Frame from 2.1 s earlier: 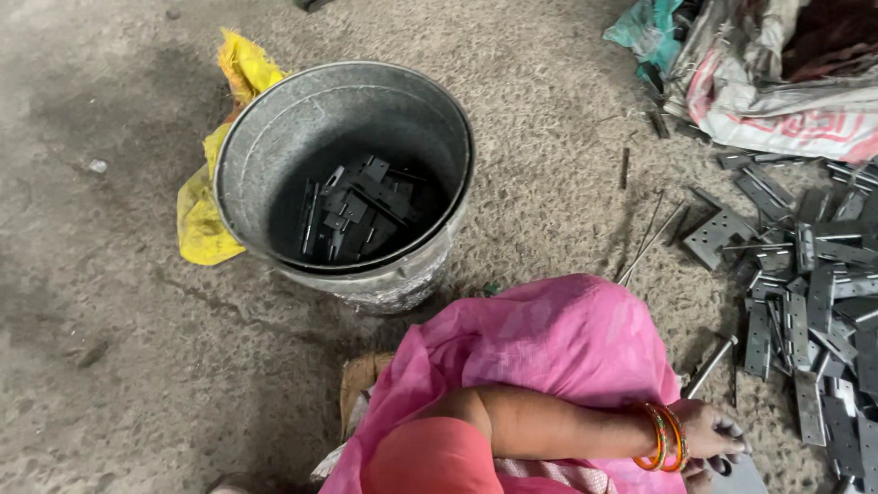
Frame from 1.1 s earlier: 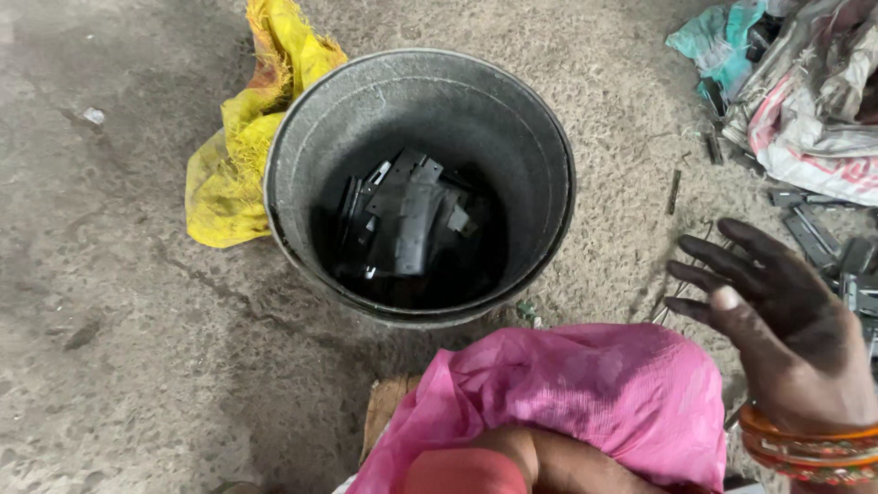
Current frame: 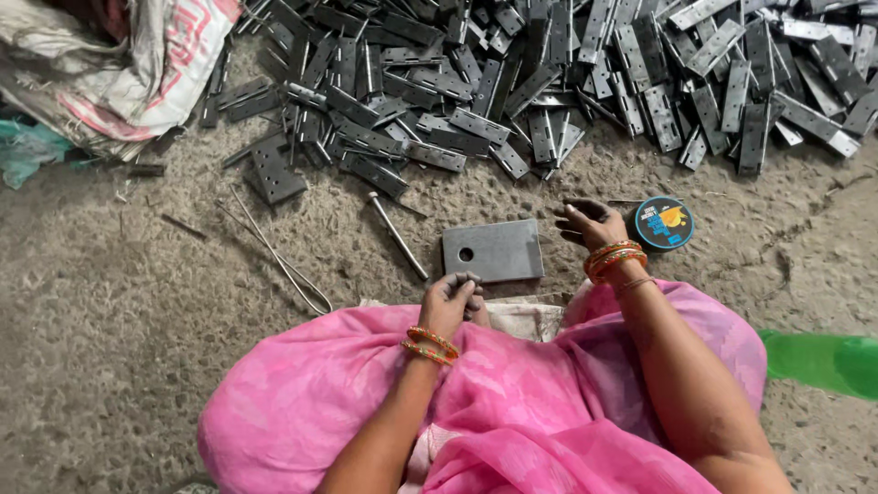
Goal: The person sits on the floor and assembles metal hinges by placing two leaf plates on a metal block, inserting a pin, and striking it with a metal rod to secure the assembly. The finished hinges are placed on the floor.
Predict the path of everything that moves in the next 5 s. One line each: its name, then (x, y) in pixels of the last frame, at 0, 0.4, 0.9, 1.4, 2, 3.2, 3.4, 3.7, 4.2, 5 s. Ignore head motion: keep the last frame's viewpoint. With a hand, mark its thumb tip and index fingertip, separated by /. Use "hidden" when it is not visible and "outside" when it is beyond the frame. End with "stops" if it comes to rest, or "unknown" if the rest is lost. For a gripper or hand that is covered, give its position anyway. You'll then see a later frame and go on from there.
steel butt hinge: (509, 161) (509, 161) (508, 154) (470, 199) (513, 244) (511, 262) stops
steel butt hinge: (375, 174) (375, 174) (375, 174) (375, 174) (375, 174) (375, 174) (373, 172) (389, 199) (394, 188) (451, 182)
left hand: (472, 282)/(478, 280) (511, 191)/(499, 185) (516, 171)/(479, 151) (468, 204)/(456, 206) (508, 254)/(507, 243) (398, 181)/(364, 185) (397, 189)/(360, 191) (405, 221)/(390, 217) (402, 218)/(391, 211) (445, 221)/(441, 222)
right hand: (570, 205)/(564, 199) (553, 202)/(554, 190) (547, 202)/(551, 190) (533, 201)/(534, 191) (512, 230)/(515, 208) (524, 235)/(524, 222) (523, 235)/(521, 221) (517, 229)/(516, 216) (522, 217)/(519, 204) (502, 231)/(502, 221)

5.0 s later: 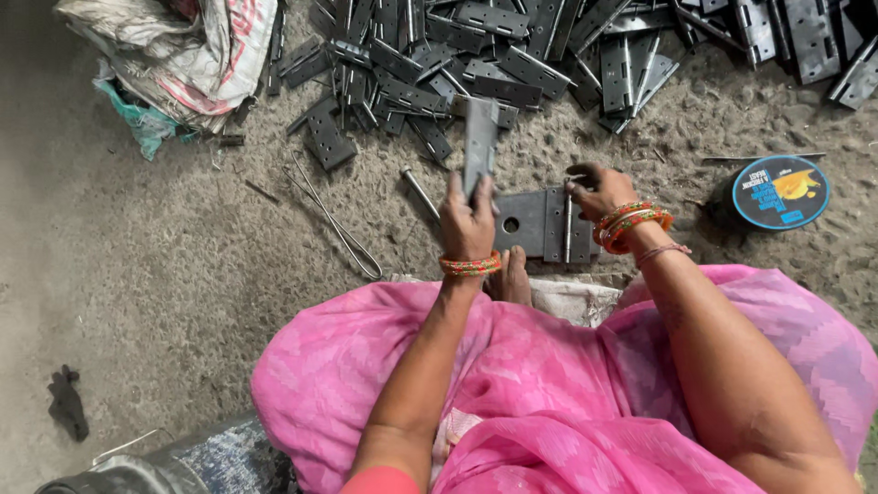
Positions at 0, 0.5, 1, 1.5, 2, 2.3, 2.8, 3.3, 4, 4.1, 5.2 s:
metal striking rod: (421, 195) (421, 195) (421, 195) (421, 195) (421, 195) (405, 211) (404, 213) (529, 162) (665, 191) (732, 188) (466, 283)
steel butt hinge: (568, 226) (568, 226) (568, 226) (573, 209) (530, 220) (514, 224) stops
steel butt hinge: (479, 143) (497, 202) (572, 177) (668, 159) (628, 184) (619, 191) (615, 194) (606, 194) (600, 196) (606, 202) (569, 202)
left hand: (486, 183)/(483, 183) (498, 225)/(485, 219) (573, 220)/(550, 200) (585, 262)/(601, 223) (539, 217)/(530, 196) (454, 215)/(435, 215) (456, 223)/(435, 216) (499, 169)/(501, 161) (578, 180)/(581, 155) (605, 177)/(613, 141) (482, 251)/(478, 248)
right hand: (566, 187)/(569, 173) (568, 189)/(570, 177) (572, 159)/(560, 168) (665, 130)/(664, 133) (608, 189)/(652, 173) (600, 197)/(642, 180) (599, 202)/(635, 177) (595, 203)/(614, 188) (589, 207)/(605, 194) (590, 207)/(605, 196) (572, 214)/(588, 180)

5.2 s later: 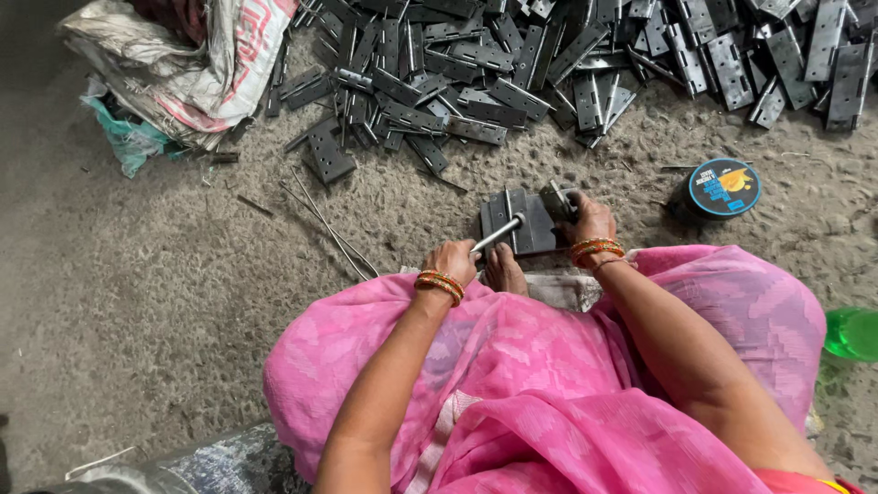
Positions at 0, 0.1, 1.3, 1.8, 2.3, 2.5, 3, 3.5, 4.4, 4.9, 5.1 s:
metal striking rod: (497, 235) (497, 234) (532, 210) (544, 191) (534, 233) (546, 198) (551, 199) (557, 222) (416, 221) (437, 228) (426, 227)
steel butt hinge: (557, 203) (556, 206) (568, 220) (566, 220) (581, 225) (580, 226) (581, 223) (579, 226) (516, 213) (507, 217) (507, 217)
left hand: (476, 255)/(471, 253) (477, 253)/(473, 250) (547, 226)/(544, 229) (538, 225)/(526, 234) (519, 253)/(514, 247) (522, 244)/(517, 226) (525, 245)/(522, 223) (530, 252)/(531, 234) (435, 238)/(418, 227) (443, 234)/(426, 227) (462, 214)/(450, 205)
right hand: (556, 222)/(568, 192) (554, 221)/(568, 195) (634, 154)/(640, 146) (568, 226)/(584, 211) (583, 231)/(616, 226) (584, 232)/(619, 229) (585, 230)/(614, 228) (586, 231)/(613, 231) (524, 221)/(527, 216) (545, 206)/(544, 191) (641, 152)/(635, 140)

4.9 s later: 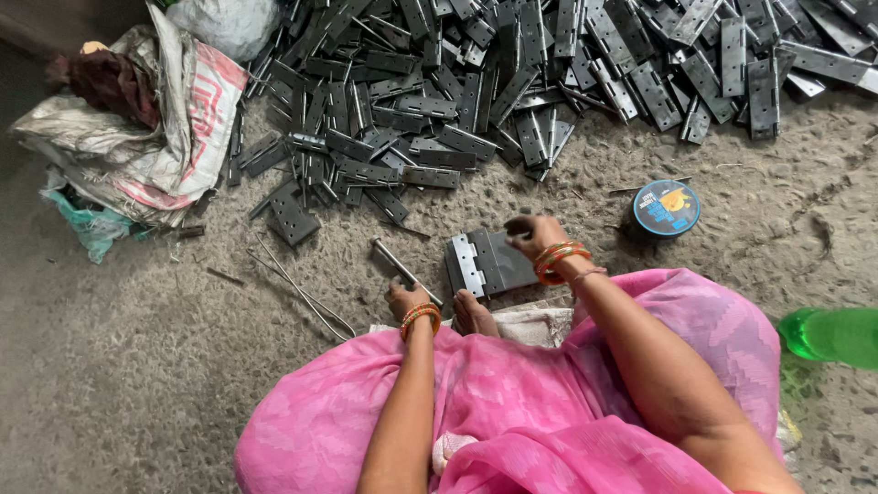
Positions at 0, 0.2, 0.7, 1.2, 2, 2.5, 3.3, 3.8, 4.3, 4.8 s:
steel butt hinge: (531, 140) (531, 140) (528, 138) (518, 170) (511, 229) (496, 160) (534, 249) (517, 264) (546, 253) (537, 262)
left hand: (416, 277)/(398, 273) (430, 257)/(417, 249) (538, 152)/(510, 145) (534, 192)/(519, 187) (509, 253)/(498, 236) (507, 187)/(493, 179) (535, 267)/(522, 251) (521, 294)/(494, 279) (535, 281)/(517, 253) (527, 279)/(518, 271)
right hand: (509, 238)/(506, 223) (587, 179)/(580, 167) (596, 179)/(587, 170) (600, 172)/(591, 163) (556, 204)/(550, 199) (562, 212)/(557, 205) (532, 210)/(531, 220) (533, 248)/(521, 245) (566, 235)/(558, 242) (537, 256)/(531, 245)

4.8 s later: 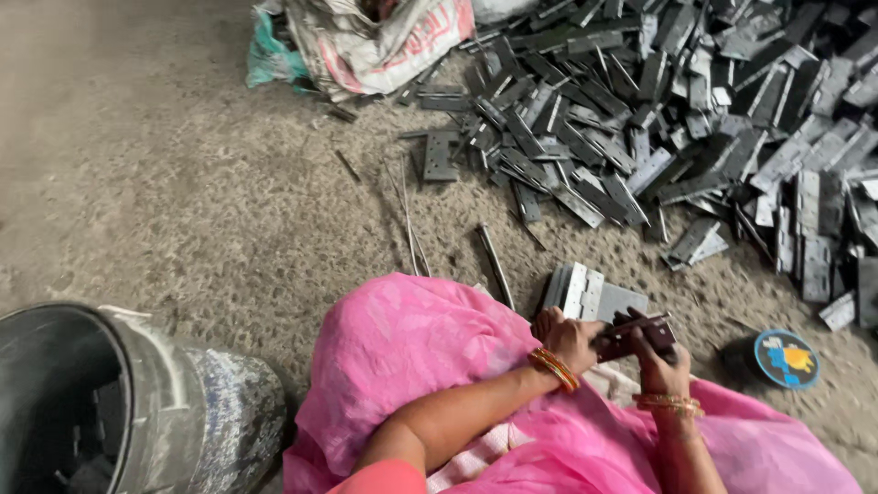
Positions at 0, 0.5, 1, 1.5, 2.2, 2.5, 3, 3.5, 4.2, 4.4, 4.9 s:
steel butt hinge: (635, 336) (635, 364) (605, 324) (574, 291) (586, 317) (584, 320) (591, 307) (610, 306) stops
steel butt hinge: (690, 242) (690, 242) (690, 242) (690, 242) (702, 246) (706, 250) (692, 308) (649, 346) (637, 261) (609, 304) (628, 322)
left hand: (611, 344)/(605, 333) (594, 380)/(605, 376) (587, 338)/(571, 327) (560, 305)/(547, 285) (571, 337)/(559, 310) (567, 337)/(556, 311) (580, 310)/(576, 289) (604, 355)/(620, 331) (624, 288)/(616, 269) (594, 329)/(586, 313) (626, 345)/(597, 329)
right hand: (634, 332)/(631, 320) (633, 370)/(628, 361) (614, 322)/(615, 318) (573, 308)/(578, 296) (687, 250)/(728, 265) (677, 265)/(726, 266) (707, 301)/(707, 299) (678, 327)/(657, 330) (694, 304)/(683, 297) (682, 308)/(673, 303) (614, 313)/(616, 322)

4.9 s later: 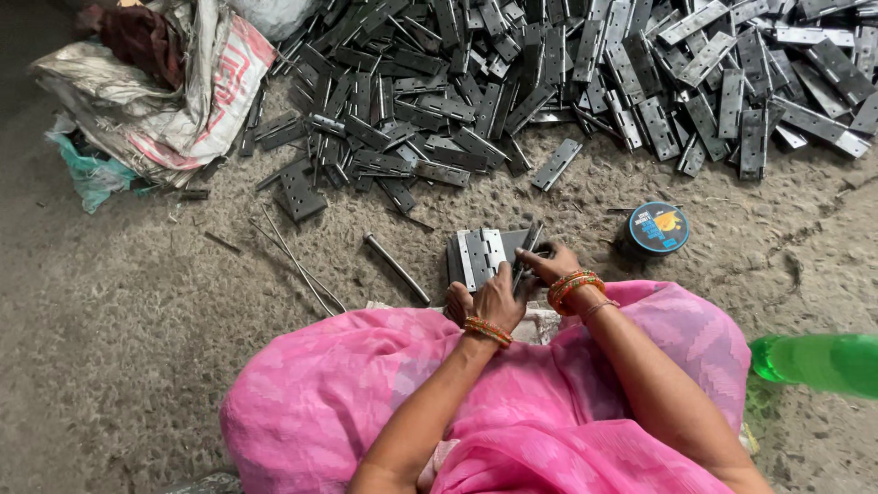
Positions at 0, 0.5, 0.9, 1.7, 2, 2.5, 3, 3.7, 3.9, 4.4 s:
steel butt hinge: (454, 261) (454, 261) (454, 261) (454, 261) (454, 261) (454, 261) (492, 258) (550, 253) (545, 250) (514, 235)
steel butt hinge: (466, 259) (466, 259) (466, 259) (466, 259) (466, 259) (466, 259) (466, 259) (549, 247) (545, 245) (511, 228)
steel butt hinge: (486, 255) (486, 255) (486, 255) (486, 255) (486, 255) (486, 255) (491, 276) (552, 242) (546, 241) (509, 221)
steel butt hinge: (527, 255) (484, 282) (508, 276) (477, 259) (442, 248) (486, 252) (489, 244) (549, 246) (546, 243) (517, 225)
left hand: (534, 275)/(508, 273) (478, 292)/(468, 291) (487, 296)/(483, 288) (475, 262)/(471, 260) (447, 246)/(440, 248) (492, 270)/(479, 270) (500, 260)/(448, 244) (547, 276)/(527, 233) (546, 274)/(520, 227) (514, 252)/(498, 225)
right hand: (517, 251)/(527, 256) (488, 281)/(488, 275) (510, 281)/(507, 273) (517, 257)/(519, 242) (498, 255)/(505, 238) (503, 256)/(510, 241) (507, 261)/(510, 253) (540, 242)/(535, 256) (538, 242)/(549, 249) (507, 247)/(524, 227)

